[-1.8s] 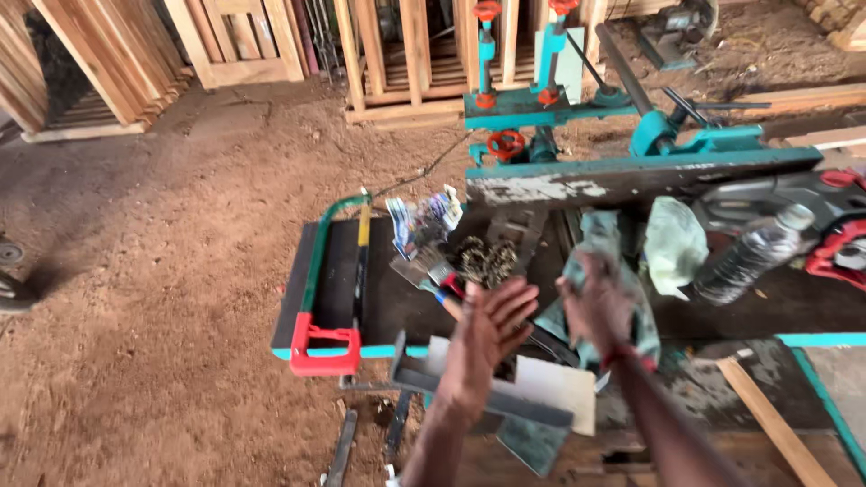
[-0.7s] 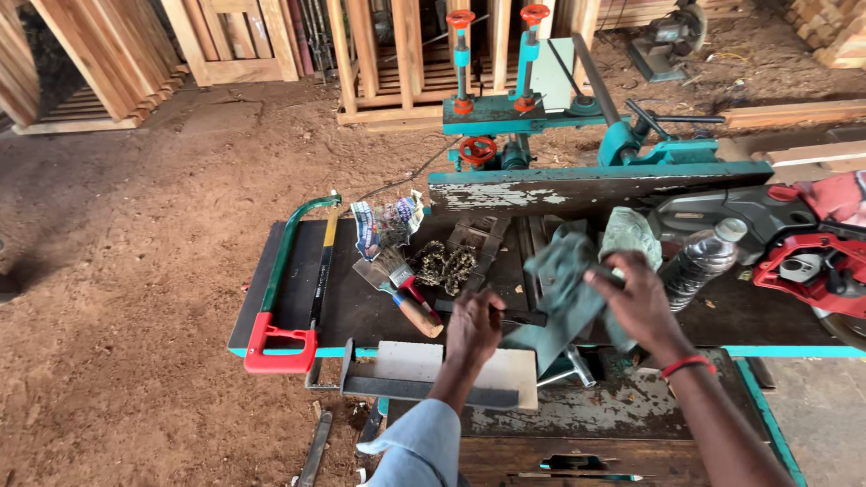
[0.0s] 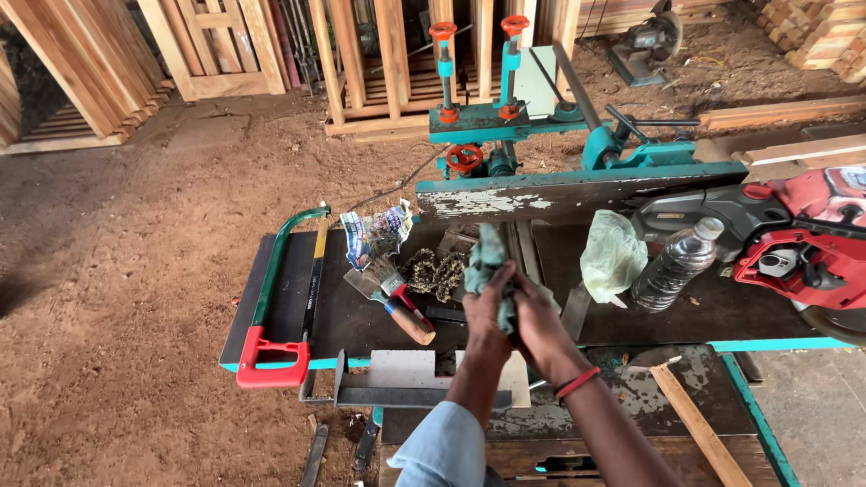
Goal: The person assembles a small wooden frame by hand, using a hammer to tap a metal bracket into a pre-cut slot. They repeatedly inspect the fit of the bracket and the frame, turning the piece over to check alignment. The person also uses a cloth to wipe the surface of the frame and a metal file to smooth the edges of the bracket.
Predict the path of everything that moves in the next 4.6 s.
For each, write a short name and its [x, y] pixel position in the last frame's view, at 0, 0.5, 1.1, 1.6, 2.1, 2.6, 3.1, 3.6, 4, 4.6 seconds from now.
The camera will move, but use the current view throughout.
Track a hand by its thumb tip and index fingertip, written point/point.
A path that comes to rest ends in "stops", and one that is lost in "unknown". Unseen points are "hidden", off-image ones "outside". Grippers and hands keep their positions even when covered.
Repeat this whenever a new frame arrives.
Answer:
grey-green cloth: [490, 271] [499, 279] [532, 277] [497, 271] [557, 277] [477, 280] [533, 289] [538, 284] [469, 283] [498, 277]
left hand: [506, 268]/[504, 269] [474, 254]/[499, 256] [504, 275]/[542, 279] [490, 268]/[501, 263] [551, 308]/[528, 266] [446, 265]/[454, 281] [481, 316]/[473, 267] [542, 309]/[521, 260] [439, 253]/[456, 261] [479, 270]/[492, 264]
right hand: [518, 288]/[504, 278] [490, 284]/[493, 251] [563, 253]/[547, 259] [499, 294]/[493, 271] [597, 246]/[563, 246] [502, 303]/[496, 292] [536, 258]/[528, 266] [542, 249]/[534, 243] [511, 292]/[480, 316] [499, 289]/[502, 219]

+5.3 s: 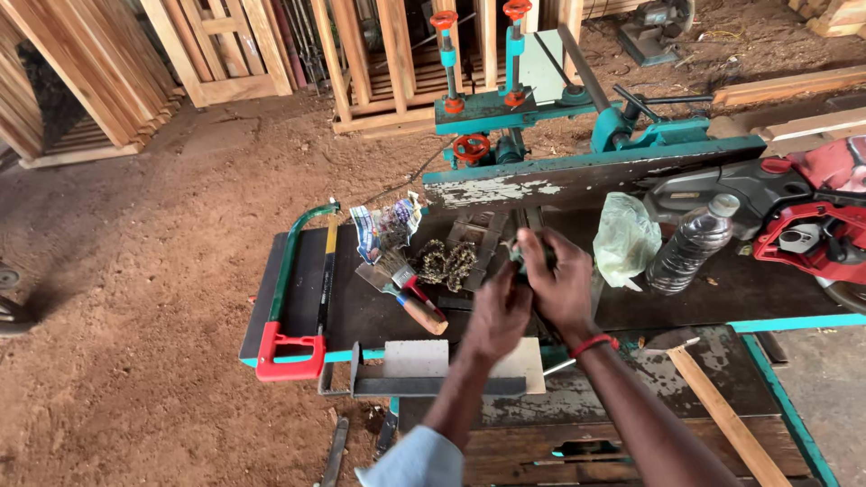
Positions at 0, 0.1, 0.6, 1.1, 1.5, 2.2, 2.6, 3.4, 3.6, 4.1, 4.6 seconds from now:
grey-green cloth: [525, 260] [514, 259] [525, 261] [502, 273] [552, 237] [561, 236] stops
white notched board with dark metal bracket: [444, 368] [444, 368] [444, 368] [444, 368] [444, 368] [444, 368] [444, 368] [442, 379] [442, 377] [463, 399] [481, 409]
left hand: [521, 282]/[525, 266] [514, 290]/[511, 260] [514, 284]/[517, 267] [471, 267]/[509, 261] [468, 293]/[484, 286] [410, 325]/[416, 319] [400, 329]/[405, 323] [352, 397]/[345, 386] [350, 396]/[343, 385] [374, 407]/[366, 392] [390, 396]/[377, 377]
right hand: [524, 231]/[521, 239] [519, 232]/[517, 246] [505, 248]/[519, 244] [489, 263]/[492, 258] [536, 218]/[560, 191] [458, 262]/[473, 252] [456, 271]/[457, 264] [535, 361]/[544, 344] [538, 363]/[540, 358] [564, 397]/[564, 384] [577, 410]/[573, 394]

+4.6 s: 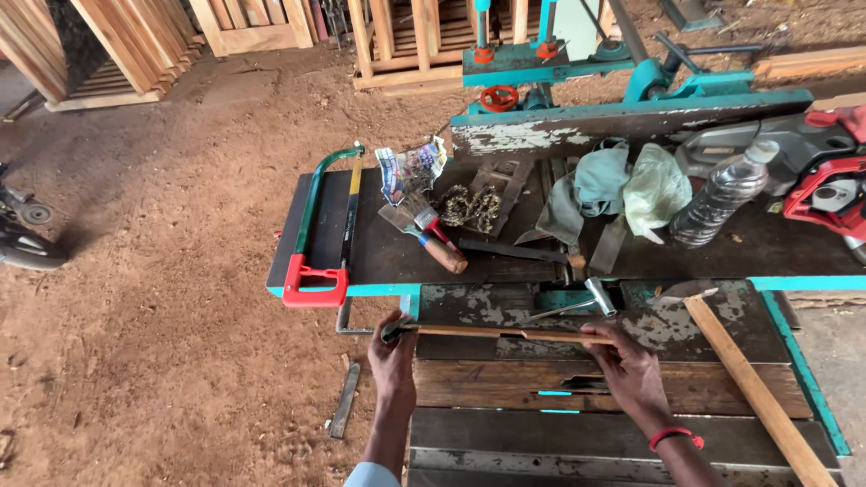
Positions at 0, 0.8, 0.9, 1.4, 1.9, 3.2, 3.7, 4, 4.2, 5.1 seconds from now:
white notched board with dark metal bracket: [501, 334] [503, 323] [503, 322] [504, 317] [504, 314] [503, 309] stops

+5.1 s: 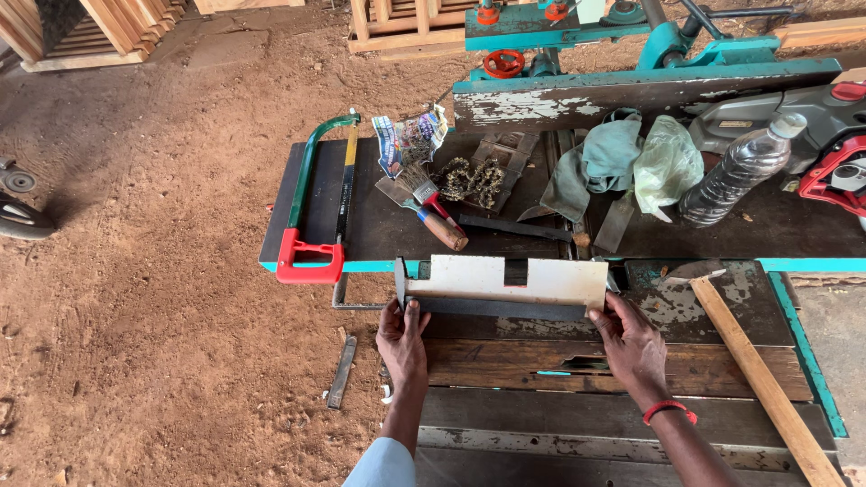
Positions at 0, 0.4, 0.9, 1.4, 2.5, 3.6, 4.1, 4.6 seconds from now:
white notched board with dark metal bracket: [507, 289] [508, 290] [502, 284] [493, 283] [485, 285] [503, 267] [519, 266] [520, 267]
left hand: [413, 304]/[409, 296] [412, 303]/[407, 296] [474, 293]/[469, 297] [478, 290]/[476, 289] [485, 292]/[480, 289] [498, 296]/[493, 294] [505, 279]/[513, 274] [504, 272]/[515, 275]
right hand: [591, 317]/[601, 297] [590, 316]/[600, 299] [594, 301]/[601, 286] [600, 298]/[612, 269] [544, 288]/[544, 267] [559, 263]/[560, 252] [564, 268]/[552, 275] [558, 276]/[547, 282]

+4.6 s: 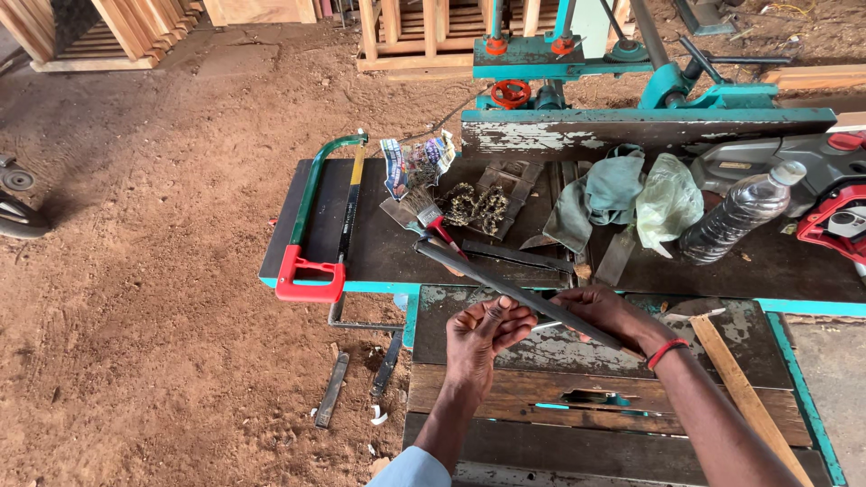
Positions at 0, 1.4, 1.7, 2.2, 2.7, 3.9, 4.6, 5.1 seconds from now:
white notched board with dark metal bracket: [521, 295] [501, 296] [502, 297] [505, 293] [507, 293] [499, 297] [490, 297] [489, 297]
left hand: [506, 300]/[517, 304] [487, 299]/[496, 315] [486, 302]/[496, 317] [490, 303]/[499, 316] [496, 305]/[502, 319] [475, 306]/[486, 316] stops
right hand: [558, 306]/[547, 310] [552, 282]/[552, 268] [536, 288]/[536, 262] [517, 294]/[515, 260] [513, 290]/[510, 264] [557, 300]/[585, 263] [495, 308]/[483, 261] [492, 312]/[482, 261]

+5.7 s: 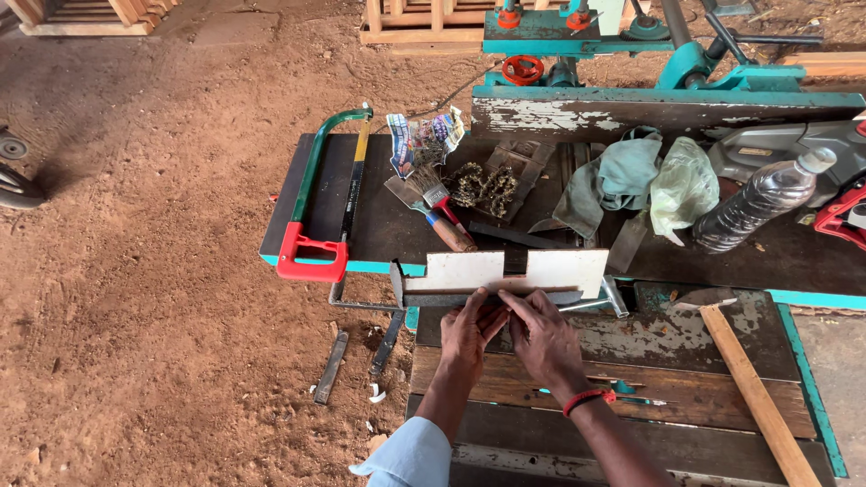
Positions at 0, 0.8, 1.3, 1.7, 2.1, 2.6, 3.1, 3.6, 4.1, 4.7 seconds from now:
white notched board with dark metal bracket: [503, 280] [505, 281] [504, 278] [505, 278] [505, 284] [466, 296] [413, 308] [428, 294] [441, 292] [444, 292]
flat dark metal bar: [524, 238] [524, 238] [524, 238] [524, 238] [524, 238] [524, 238] [497, 212] [527, 244] [549, 285] [551, 288]
left hand: [482, 292]/[492, 298] [482, 292]/[491, 297] [482, 292]/[491, 299] [481, 290]/[492, 298] [477, 290]/[491, 300] [440, 305]/[451, 313] [388, 311]/[395, 320] [405, 301]/[417, 308] [424, 300]/[432, 309] [431, 300]/[439, 310]
right hand: [513, 318]/[503, 293] [545, 304]/[538, 284] [586, 305]/[586, 286] [601, 291]/[601, 281] [603, 266]/[600, 270] [556, 300]/[555, 284] [520, 252]/[521, 229] [531, 294]/[543, 269] [539, 301]/[545, 281] [551, 295]/[547, 279]

